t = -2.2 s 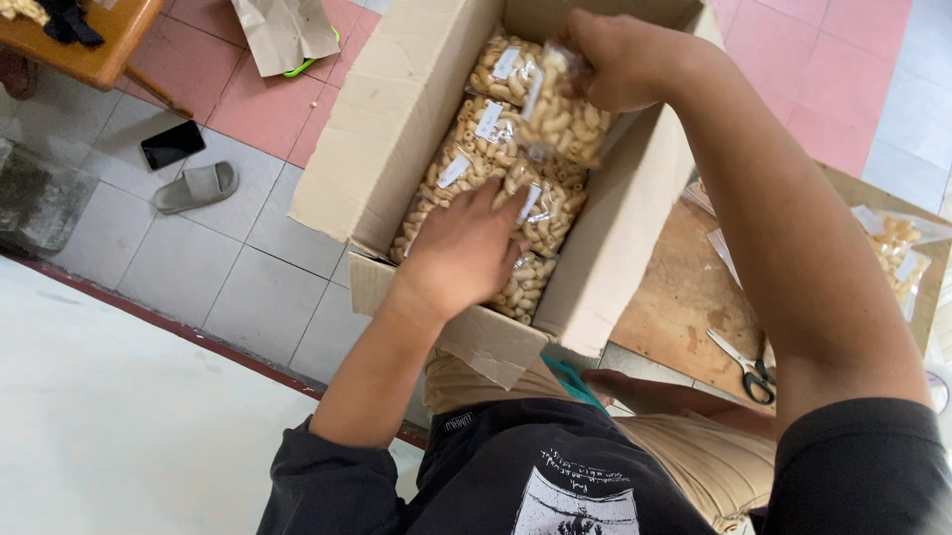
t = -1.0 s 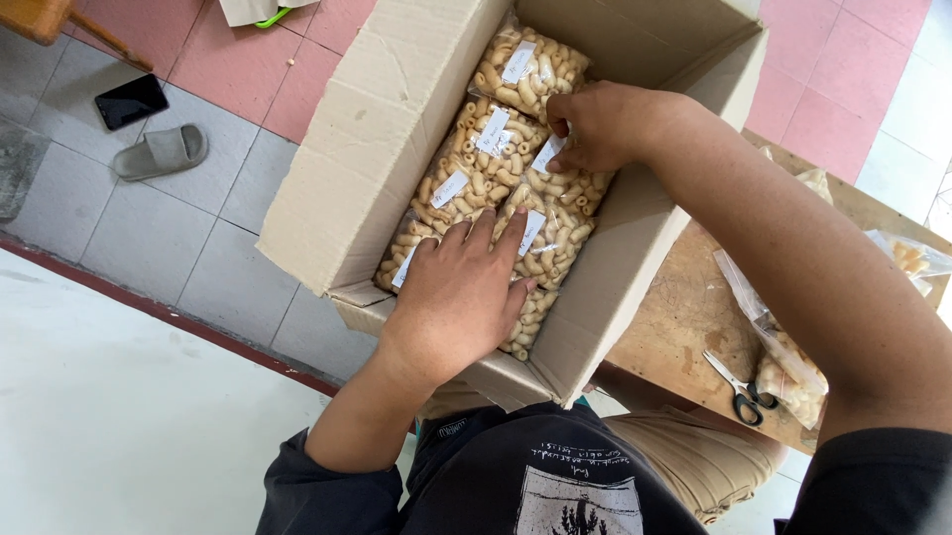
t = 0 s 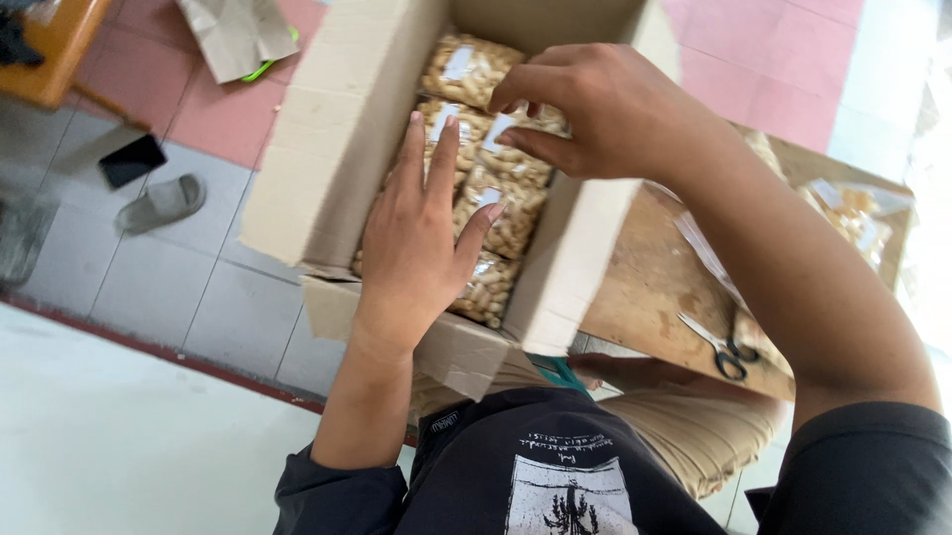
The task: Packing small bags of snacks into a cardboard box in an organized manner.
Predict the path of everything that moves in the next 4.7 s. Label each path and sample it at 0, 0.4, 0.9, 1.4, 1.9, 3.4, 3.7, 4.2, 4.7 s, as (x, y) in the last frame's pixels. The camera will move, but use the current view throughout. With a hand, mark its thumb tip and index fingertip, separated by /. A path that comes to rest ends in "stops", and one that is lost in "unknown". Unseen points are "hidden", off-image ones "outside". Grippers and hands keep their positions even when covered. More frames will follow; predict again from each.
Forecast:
clear bag of macaroni snacks: hidden hidden (728, 231) (741, 206) (730, 353) (729, 398) (718, 385) (711, 366) (725, 351)
left hand: (499, 202)/(452, 119) (724, 329)/(720, 238) (789, 353)/(758, 302) (728, 341)/(713, 306) (744, 375)/(706, 283) (707, 346)/(716, 311) (690, 344)/(689, 341) (706, 344)/(685, 316) (737, 390)/(721, 326)
right hand: (509, 137)/(496, 111) (777, 211)/(785, 179) (700, 235)/(717, 208) (737, 205)/(747, 190) (774, 350)/(810, 333) (709, 399)/(736, 358) (688, 408)/(725, 353) (685, 386)/(737, 331) (721, 356)/(784, 307)

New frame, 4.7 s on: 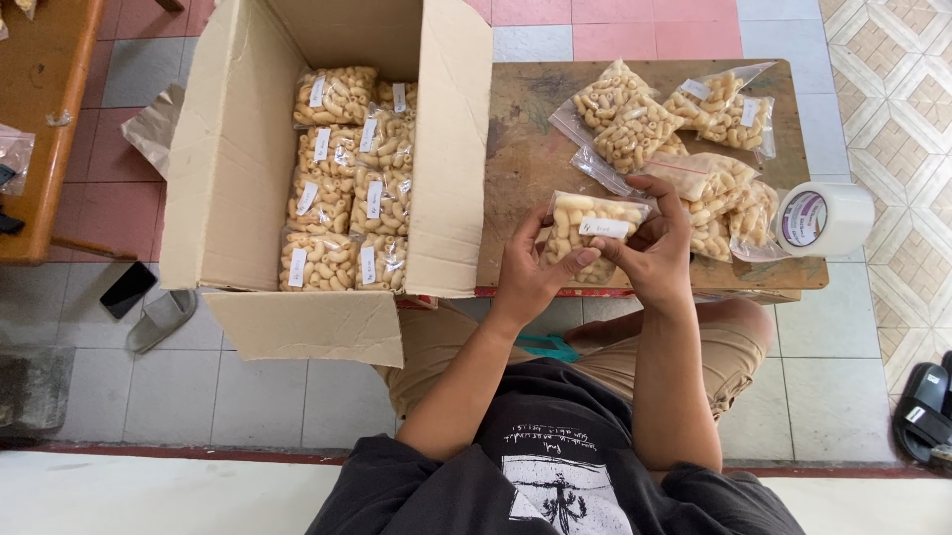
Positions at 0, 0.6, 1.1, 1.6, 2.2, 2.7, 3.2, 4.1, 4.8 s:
clear bag of macaroni snacks: (592, 235) (572, 214) (579, 219) (579, 222) (570, 218) (575, 213) (577, 210) (619, 175) (501, 86)
left hand: (600, 260)/(577, 213) (582, 227)/(556, 192) (587, 230)/(558, 187) (588, 225)/(565, 193) (573, 218)/(558, 196) (582, 232)/(560, 192) (586, 228)/(559, 189) (615, 202)/(586, 150) (415, 205)/(362, 120)
right hand: (595, 242)/(635, 181) (606, 199)/(624, 173) (616, 204)/(639, 182) (625, 193)/(604, 205) (614, 201)/(608, 182) (611, 201)/(632, 175) (613, 196)/(627, 168) (647, 177)/(690, 137) (537, 58)/outside

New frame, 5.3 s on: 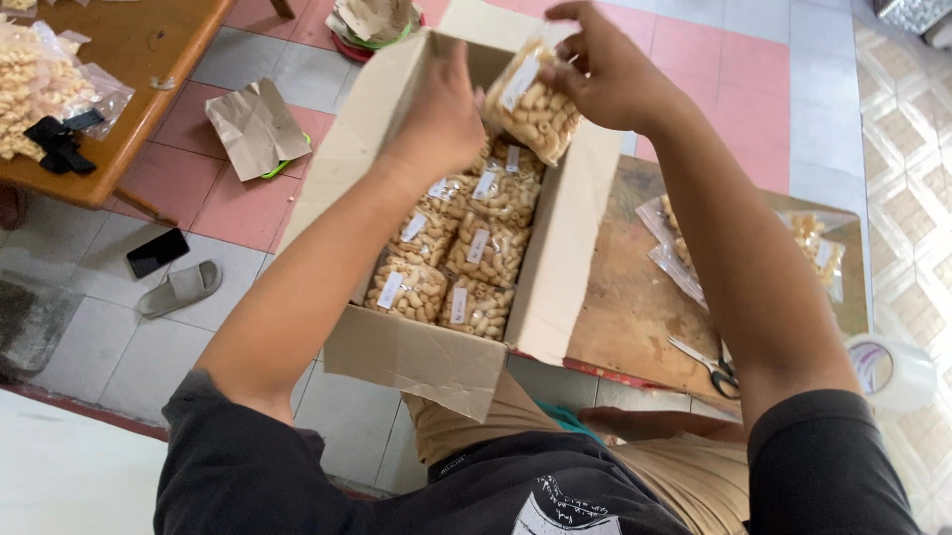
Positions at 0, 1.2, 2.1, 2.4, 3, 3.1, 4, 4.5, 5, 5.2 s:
clear bag of macaroni snacks: (535, 101) (514, 150) (513, 152) (511, 151) (528, 163) stops
clear bag of macaroni snacks: (719, 247) (719, 247) (719, 247) (719, 247) (719, 247) (719, 247) (724, 249) (707, 250) (705, 313) (711, 331)
left hand: (476, 104)/(469, 46) (493, 210)/(488, 149) (492, 211)/(488, 150) (491, 211)/(488, 151) (527, 112)/(525, 107) (593, 111)/(580, 107) (695, 275)/(695, 251) (668, 278)/(678, 261) (740, 308)/(704, 257) (739, 324)/(740, 316)
right hand: (545, 69)/(548, 23) (516, 155)/(501, 140) (513, 173)/(520, 140) (520, 178)/(522, 145) (533, 100)/(544, 109) unknown

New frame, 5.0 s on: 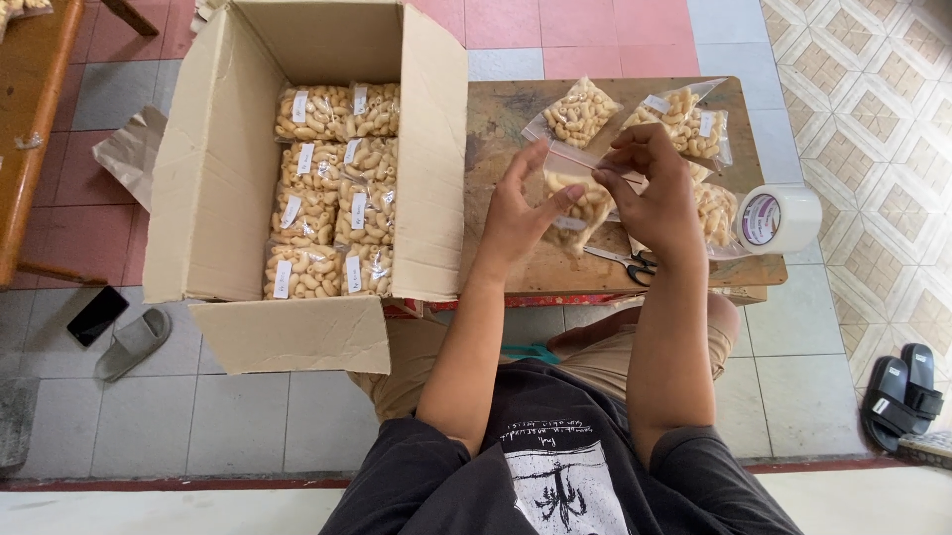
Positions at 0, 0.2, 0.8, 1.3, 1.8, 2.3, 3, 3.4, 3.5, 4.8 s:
clear bag of macaroni snacks: (577, 205) (580, 221) (592, 211) (607, 207) (613, 213) (608, 208) (606, 195) (582, 189) (583, 190) (598, 193)
left hand: (582, 188)/(550, 150) (581, 203)/(583, 195) (584, 194)/(581, 188) (610, 229)/(595, 179) (614, 233)/(577, 148) (604, 211)/(577, 167) (621, 219)/(593, 164) (599, 194)/(568, 152) (598, 196)/(571, 159) (595, 193)/(580, 165)
right hand: (596, 175)/(617, 142) (602, 183)/(640, 133) (607, 193)/(607, 186) (641, 179)/(660, 162) (620, 209)/(616, 180) (630, 210)/(644, 163) (663, 163)/(637, 201) (623, 174)/(649, 143) (626, 175)/(649, 149) (639, 177)/(636, 165)

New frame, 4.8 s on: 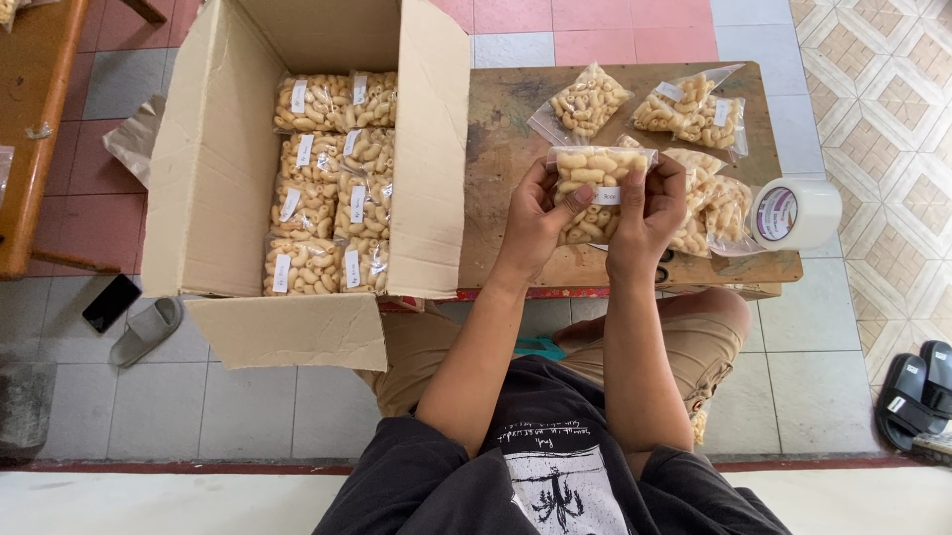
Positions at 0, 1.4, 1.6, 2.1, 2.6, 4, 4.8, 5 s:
clear bag of macaroni snacks: (598, 190) (590, 175) (598, 159) (537, 107) (329, 170) (365, 279) (336, 257) (290, 262)
left hand: (596, 190)/(581, 159) (584, 167)/(569, 146) (588, 152)/(561, 126) (370, 167)/(357, 129) (176, 155)/(170, 139) (245, 235)/(239, 174) (238, 218)/(234, 150) (265, 175)/(258, 113)
right hand: (642, 173)/(640, 159) (604, 178)/(650, 130) (613, 161)/(662, 117) (517, 98)/(576, 15) (244, 154)/(278, 125) (292, 244)/(312, 224) (264, 223)/(267, 204) (302, 186)/(282, 168)

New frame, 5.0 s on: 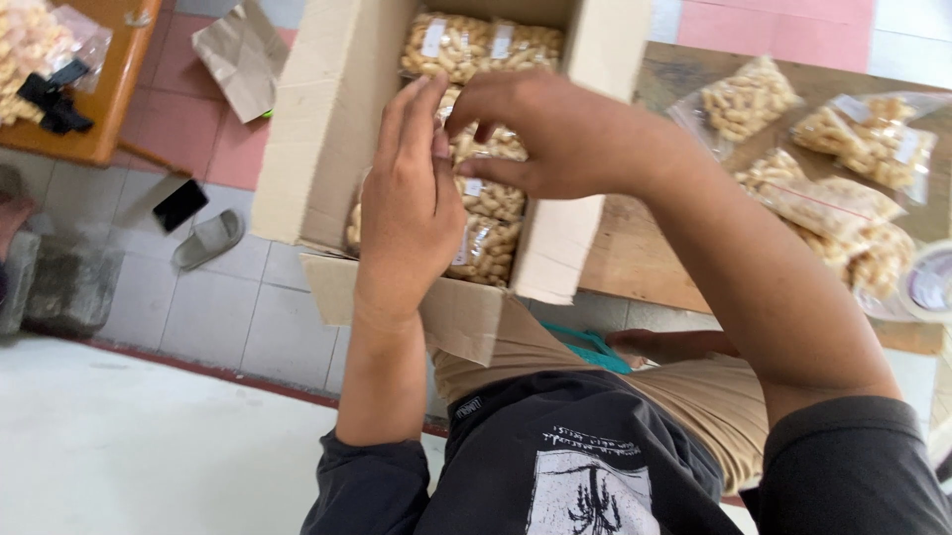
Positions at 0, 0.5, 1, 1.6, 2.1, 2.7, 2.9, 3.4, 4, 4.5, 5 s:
clear bag of macaroni snacks: (833, 207) (833, 207) (810, 210) (797, 214) (726, 242) (727, 235) (726, 238) (730, 224) (724, 234) (724, 248) (723, 246)
left hand: (433, 151)/(445, 77) (840, 211)/(849, 142) (736, 229)/(752, 208) (771, 234)/(746, 193) (770, 234)/(774, 232) (770, 234)/(774, 218) (775, 248)/(768, 197) (779, 251)/(777, 230) (781, 279)/(761, 187) (784, 281)/(768, 184) (777, 277)/(762, 217)
right hand: (469, 170)/(452, 145) outside (857, 233)/(900, 213) (849, 223)/(857, 217) (828, 252)/(836, 229) (802, 249)/(806, 239) (812, 243)/(816, 232) (807, 242)/(851, 213) (833, 259)/(813, 251) (804, 268)/(806, 238) (784, 275)/(816, 230)

